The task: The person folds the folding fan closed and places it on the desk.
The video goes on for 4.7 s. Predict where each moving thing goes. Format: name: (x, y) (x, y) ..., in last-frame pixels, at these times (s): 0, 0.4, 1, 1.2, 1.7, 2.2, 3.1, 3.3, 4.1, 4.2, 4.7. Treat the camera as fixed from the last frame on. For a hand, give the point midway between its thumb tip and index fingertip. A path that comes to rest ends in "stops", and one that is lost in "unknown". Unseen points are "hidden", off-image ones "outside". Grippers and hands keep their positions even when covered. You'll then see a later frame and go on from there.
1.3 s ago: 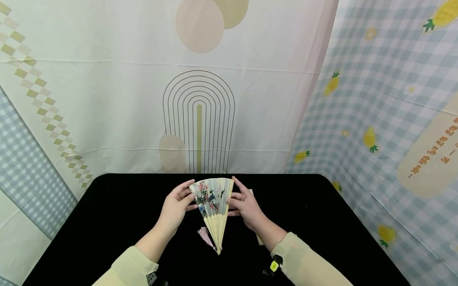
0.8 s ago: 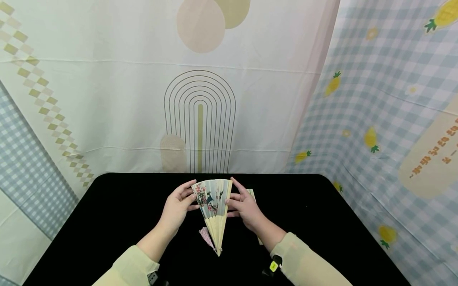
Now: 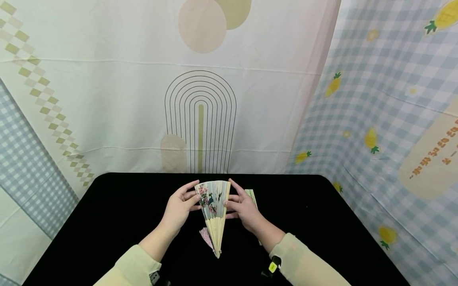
right hand: (228, 190) (227, 190) (226, 190) (226, 190) (224, 190) (223, 191) (222, 191) (221, 191) stops

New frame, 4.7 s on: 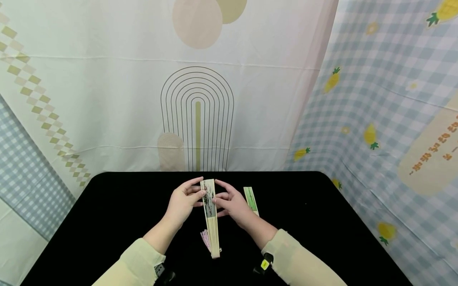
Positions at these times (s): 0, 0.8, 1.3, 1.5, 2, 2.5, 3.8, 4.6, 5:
floral folding fan with pink tassel: (211, 216) (207, 208) (204, 206) (204, 206) (205, 206) (205, 205) (204, 213) (203, 216) (202, 217)
left hand: (206, 184) (198, 177) (194, 175) (194, 175) (197, 177) (198, 178) (199, 189) (197, 195) (196, 196)
right hand: (215, 189) (213, 203) (212, 210) (212, 210) (211, 210) (212, 209) (209, 215) stops

